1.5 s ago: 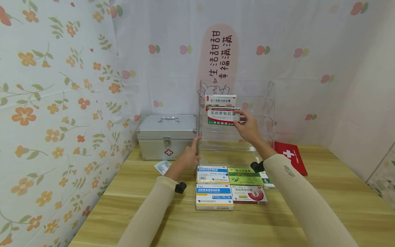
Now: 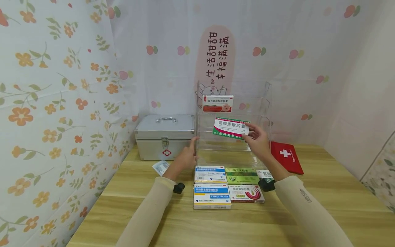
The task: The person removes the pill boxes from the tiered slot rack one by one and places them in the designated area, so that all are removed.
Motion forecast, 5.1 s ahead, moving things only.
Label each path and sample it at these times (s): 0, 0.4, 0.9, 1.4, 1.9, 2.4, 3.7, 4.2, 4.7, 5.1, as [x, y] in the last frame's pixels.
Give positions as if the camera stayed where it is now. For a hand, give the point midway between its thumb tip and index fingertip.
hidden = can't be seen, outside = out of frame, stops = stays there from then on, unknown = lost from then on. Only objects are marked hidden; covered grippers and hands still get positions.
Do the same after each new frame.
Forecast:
white, green and magenta pill box: [231, 129] [232, 135] [234, 147] [240, 159] [252, 165] [265, 175] [289, 193] [285, 194] [284, 194] [281, 195]
right hand: [246, 129] [248, 135] [249, 145] [254, 157] [267, 164] [283, 174] [307, 189] [301, 193] [301, 193] [302, 189]

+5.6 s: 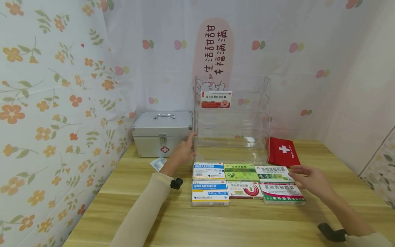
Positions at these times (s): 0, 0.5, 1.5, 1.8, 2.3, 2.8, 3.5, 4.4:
right hand: [293, 171] [279, 160] [256, 137] [252, 130] [244, 117] [235, 111] [228, 102] [223, 102]

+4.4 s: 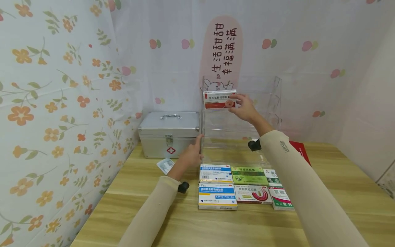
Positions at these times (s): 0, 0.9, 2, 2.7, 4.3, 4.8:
red and white pill box: [220, 99] [231, 93] [248, 119] [262, 133] [311, 169] hidden
right hand: [231, 103] [243, 94] [264, 120] [282, 132] [330, 163] unknown

